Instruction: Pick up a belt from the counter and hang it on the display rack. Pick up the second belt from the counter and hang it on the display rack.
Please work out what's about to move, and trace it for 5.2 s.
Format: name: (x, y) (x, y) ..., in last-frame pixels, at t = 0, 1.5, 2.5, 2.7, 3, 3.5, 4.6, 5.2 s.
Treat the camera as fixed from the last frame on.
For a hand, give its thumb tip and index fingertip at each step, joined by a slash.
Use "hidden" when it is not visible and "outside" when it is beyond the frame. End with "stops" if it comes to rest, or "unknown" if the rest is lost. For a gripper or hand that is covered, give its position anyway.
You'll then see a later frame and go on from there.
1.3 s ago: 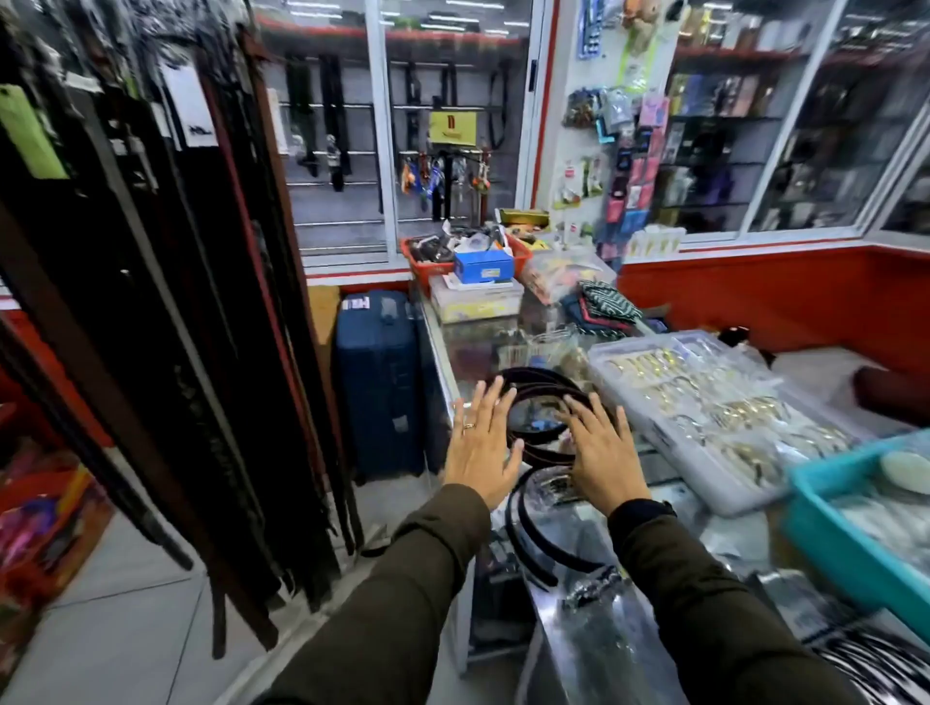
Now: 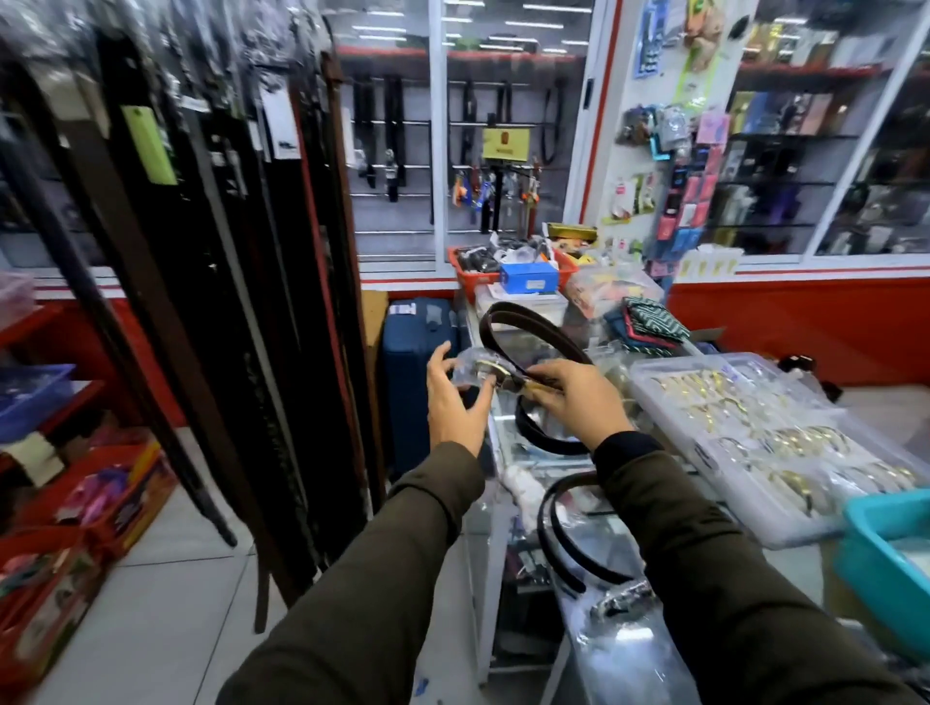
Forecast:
dark brown belt with yellow tag: (535, 329) (26, 354) (58, 328) (96, 355) stops
dark leather belt with yellow tag: (559, 533) (559, 533) (559, 533) (559, 533) (559, 533) (559, 533) (548, 537) (331, 480)
left hand: (489, 379)/(455, 349) outside outside (36, 144)/outside (243, 307)/(220, 254) (484, 476)/(479, 430) (470, 456)/(462, 444) (307, 341)/(306, 328)
right hand: (529, 390)/(529, 374) outside (47, 72)/(41, 28) (125, 152)/(124, 73) (291, 303)/(295, 232) (548, 491)/(531, 437) (513, 503)/(518, 479) (329, 382)/(349, 366)

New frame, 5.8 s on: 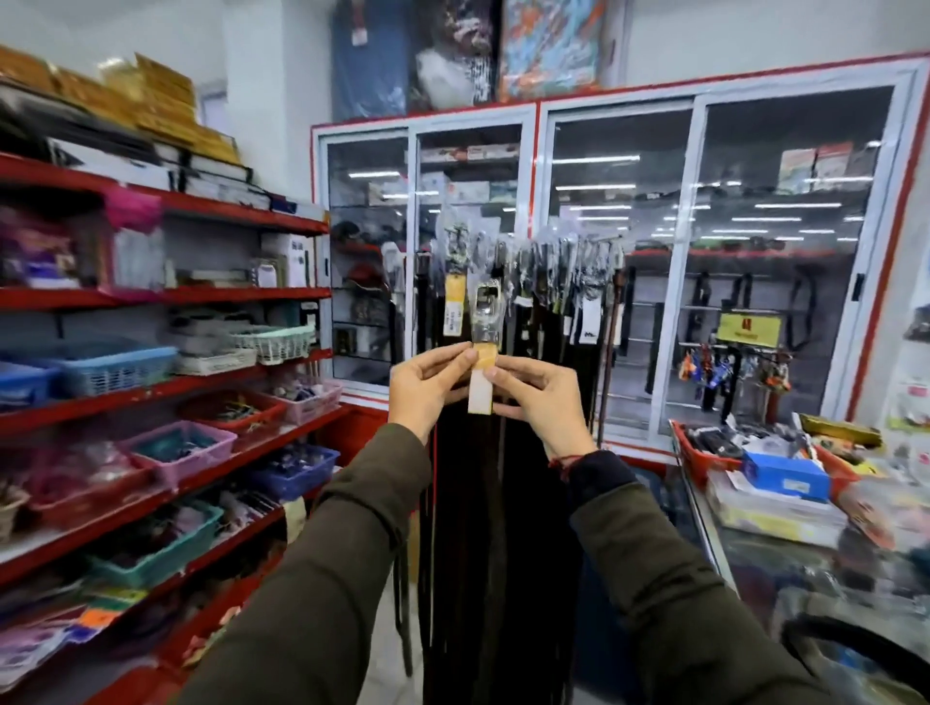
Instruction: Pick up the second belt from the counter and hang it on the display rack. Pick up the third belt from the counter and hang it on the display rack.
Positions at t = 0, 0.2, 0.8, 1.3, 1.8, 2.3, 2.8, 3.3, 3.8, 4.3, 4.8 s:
dark leather belt with yellow tag: (491, 501) (447, 445) (415, 413) (533, 342) stops
black belt with silver buckle: (857, 647) (857, 647) (857, 647) (857, 647) (857, 647) (857, 647) (867, 671) (799, 624) (673, 611) (637, 485) (640, 436)
left hand: (472, 357)/(471, 348) (444, 294)/(440, 288) (434, 279)/(432, 279) (488, 382)/(472, 338) (639, 556)/(633, 520) outside/(869, 686) outside (754, 621)/(745, 594) (674, 501)/(661, 507) (630, 351)/(626, 340) (635, 269)/(621, 267)
right hand: (490, 376)/(488, 364) (460, 314)/(462, 306) (448, 298)/(453, 294) (503, 390)/(514, 358) (676, 580)/(680, 537) outside outside (784, 646)/(790, 651) (684, 537)/(686, 537) (649, 365)/(653, 347) (648, 283)/(645, 277)

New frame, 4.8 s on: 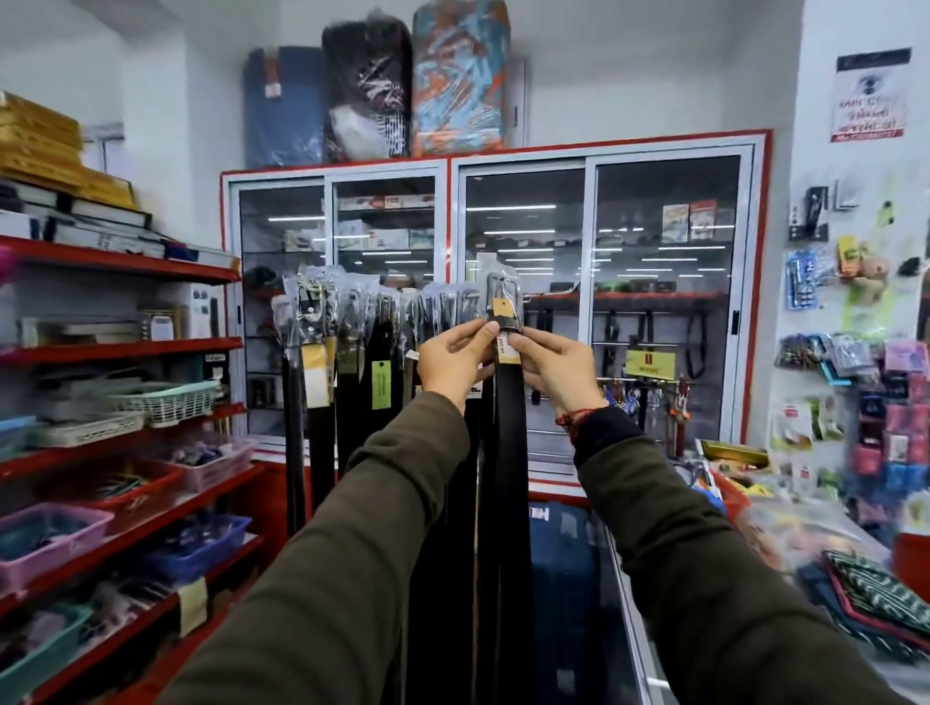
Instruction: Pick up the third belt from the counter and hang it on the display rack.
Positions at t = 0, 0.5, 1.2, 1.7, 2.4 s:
black belt with silver buckle: (511, 501) (495, 498) (479, 490) stops
left hand: (496, 329)/(488, 325) (488, 341)/(481, 337) (474, 360)/(468, 308) (418, 351)/(416, 301) (324, 361)/(320, 309)
right hand: (511, 342)/(513, 334) (514, 353)/(510, 344) (482, 359)/(493, 314) (458, 355)/(473, 310) (336, 360)/(340, 312)

